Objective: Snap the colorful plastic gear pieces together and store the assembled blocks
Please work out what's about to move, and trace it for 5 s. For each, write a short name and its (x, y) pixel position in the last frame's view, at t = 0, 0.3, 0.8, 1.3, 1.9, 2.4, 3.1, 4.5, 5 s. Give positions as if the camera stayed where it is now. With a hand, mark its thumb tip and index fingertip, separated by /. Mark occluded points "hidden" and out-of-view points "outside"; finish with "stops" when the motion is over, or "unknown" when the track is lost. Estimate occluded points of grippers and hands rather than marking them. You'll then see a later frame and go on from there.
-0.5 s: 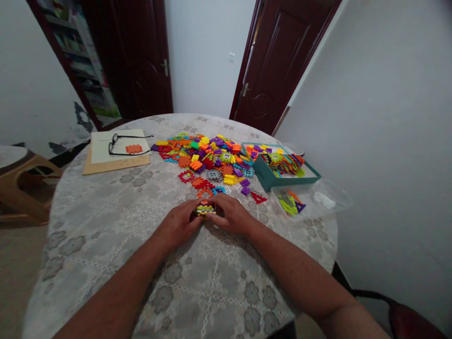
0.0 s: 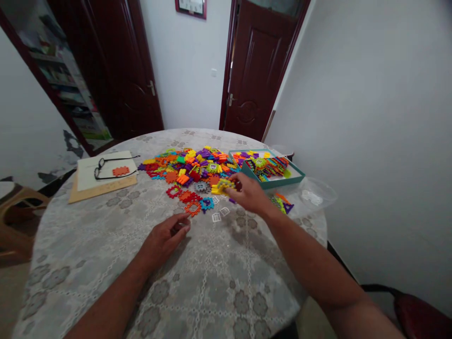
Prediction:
stack of yellow and green gear pieces: (227, 185) (271, 170) hidden hidden hidden hidden hidden hidden hidden
stack of blue, orange and red gear pieces: (207, 203) (207, 203) (207, 203) (207, 203) (207, 203) (207, 205) (177, 225) stops
left hand: (190, 226)/(191, 217) (190, 225)/(189, 221) (192, 226)/(188, 224) (189, 228)/(189, 226) (187, 227)/(192, 221) (188, 229)/(192, 217) (174, 222)/(178, 218) (180, 227)/(184, 224) (179, 229)/(181, 228)
right hand: (227, 190)/(229, 183) (272, 170)/(276, 164) (269, 178)/(271, 174) (274, 173)/(273, 175) (225, 199)/(224, 198) (208, 208)/(208, 200) (196, 221)/(195, 217) (206, 206)/(200, 198) (200, 210)/(206, 208)

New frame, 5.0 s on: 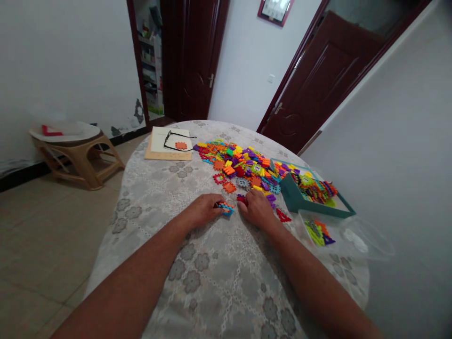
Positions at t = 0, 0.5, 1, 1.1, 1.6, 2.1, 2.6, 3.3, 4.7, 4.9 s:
stack of blue, orange and red gear pieces: (225, 208) (224, 202) (223, 202) (223, 202) (222, 201) (223, 201) (223, 198) (223, 198) (226, 199) (253, 194)
left hand: (224, 211)/(226, 211) (220, 206)/(225, 206) (218, 205)/(225, 197) (217, 205)/(224, 195) (217, 204)/(223, 193) (217, 204)/(222, 202) (218, 204)/(225, 193) (221, 204)/(223, 199) (224, 205)/(226, 192) (225, 204)/(224, 194)
right hand: (241, 201)/(245, 202) (232, 194)/(232, 194) (234, 198)/(235, 200) (234, 197)/(235, 200) (229, 198)/(229, 201) (221, 187)/(221, 185) (230, 191)/(228, 195) (237, 187)/(235, 184) (227, 204)/(228, 199) (253, 196)/(253, 193)

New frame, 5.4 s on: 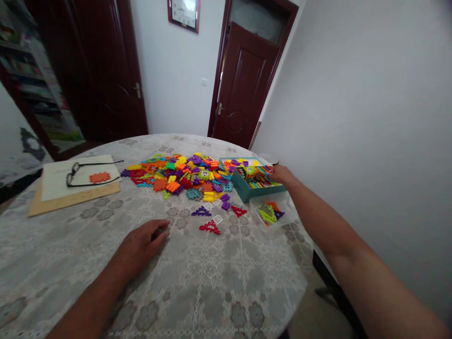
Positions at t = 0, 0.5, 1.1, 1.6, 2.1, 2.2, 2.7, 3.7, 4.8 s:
stack of orange, purple and teal gear pieces: hidden hidden hidden (207, 189) (195, 222) (197, 216) (204, 210) (172, 231) (175, 233)
yellow ridged block: (210, 197) (210, 197) (210, 197) (208, 209) (205, 227) (209, 236) stops
right hand: (267, 177)/(272, 173) (267, 185)/(268, 182) (248, 177)/(247, 177) (203, 194)/(208, 184) (199, 226)/(197, 219) (203, 217)/(201, 218) (209, 208)/(206, 205) (226, 207)/(221, 207) (196, 210)/(198, 209)

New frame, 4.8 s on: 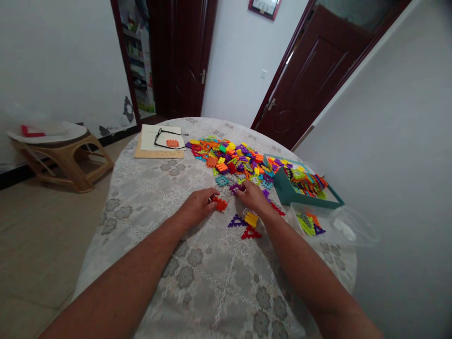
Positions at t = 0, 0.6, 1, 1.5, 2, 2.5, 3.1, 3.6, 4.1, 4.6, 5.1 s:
stack of orange, purple and teal gear pieces: (220, 203) (220, 203) (220, 203) (219, 200) (219, 202) (218, 201) (219, 198) (217, 197) (311, 179) hidden hidden
left hand: (215, 204)/(220, 196) (215, 206)/(219, 203) (216, 206)/(218, 204) (215, 205)/(217, 195) (217, 206)/(217, 204) (215, 205)/(217, 204) (213, 203)/(219, 196) (218, 201)/(219, 193) (218, 202)/(216, 197) (218, 202)/(215, 197) (222, 212)/(222, 203)
right hand: (238, 192)/(239, 191) (234, 192)/(225, 187) (223, 188)/(225, 184) (230, 198)/(227, 202) (233, 184)/(231, 180) (231, 186)/(231, 176) (229, 194)/(222, 189) (220, 204)/(220, 197) (312, 183)/(314, 177) (332, 186)/(328, 185) (269, 231)/(265, 219)

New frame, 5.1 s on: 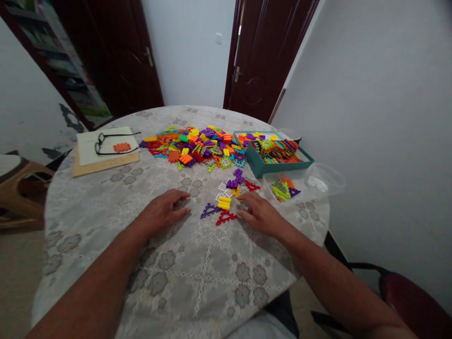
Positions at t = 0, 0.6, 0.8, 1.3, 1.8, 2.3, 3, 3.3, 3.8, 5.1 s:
yellow ridged block: (224, 202) (221, 198) (225, 196) (228, 194) (255, 136) hidden hidden hidden hidden hidden
purple ridged blocks: (235, 179) (235, 179) (235, 179) (235, 179) (235, 179) (235, 179) (233, 178) (234, 177) (231, 176) (223, 172)
purple triangle piece: (209, 210) (208, 206) (210, 202) (205, 200) stops
left hand: (189, 209)/(190, 198) (216, 212)/(215, 199) (216, 206)/(214, 200) (212, 203)/(210, 199) (210, 202)/(210, 193) (207, 201)/(210, 194) (207, 202)/(210, 198) (207, 202)/(210, 198) (203, 199)/(207, 189) (202, 200)/(206, 189)
right hand: (241, 212)/(236, 201) (221, 206)/(218, 194) (227, 204)/(221, 191) (235, 194)/(226, 188) (259, 141)/(255, 133) (240, 181)/(239, 168) (236, 184)/(234, 175) (238, 181)/(236, 171) (234, 178)/(231, 173) (225, 172)/(223, 172)

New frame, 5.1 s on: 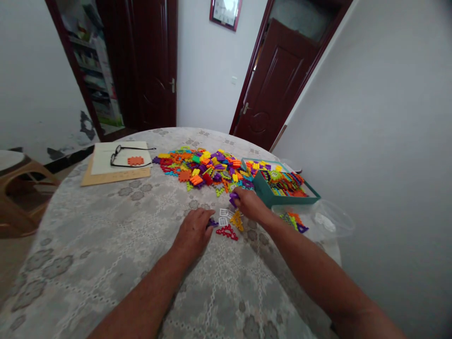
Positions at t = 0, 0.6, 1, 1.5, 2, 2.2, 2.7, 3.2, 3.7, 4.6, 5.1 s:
purple triangle piece: (213, 223) (213, 219) (210, 217) (205, 216) (210, 213) (206, 216) (198, 209) (200, 207) (203, 209) (193, 203) hidden
red triangle piece: (227, 232) (227, 232) (227, 232) (227, 232) (227, 232) (227, 232) (227, 232) (227, 232) (227, 232) (215, 226) (214, 217)
red triangle piece: (261, 215) (261, 215) (245, 214) (223, 212) (225, 210) (226, 209) (222, 213) (218, 211) (217, 212) (204, 208) hidden
yellow triangle piece: (237, 220) (237, 220) (240, 214) (233, 204) (213, 219) (211, 221) (207, 212) (201, 211) (205, 214) (192, 208) (208, 213)
white window pieces: (224, 217) (224, 217) (224, 217) (216, 214) (216, 215) (217, 216) (217, 218) (217, 218) (217, 218) (214, 216) hidden
left hand: (210, 227)/(216, 215) (210, 225)/(216, 211) (209, 222)/(213, 207) (202, 221)/(210, 206) (211, 214)/(211, 203) (216, 223)/(215, 206) (209, 221)/(203, 199) (202, 217)/(200, 200) (208, 210)/(205, 202) (204, 214)/(197, 196) (215, 222)/(215, 207)
right hand: (236, 198)/(234, 198) (260, 171)/(259, 165) (236, 221)/(243, 209) (231, 206)/(225, 202) (219, 228)/(216, 205) (219, 230)/(213, 205) (228, 217)/(224, 204) (223, 216)/(223, 213) (225, 217)/(220, 207) (218, 233)/(218, 236) (222, 225)/(217, 206)

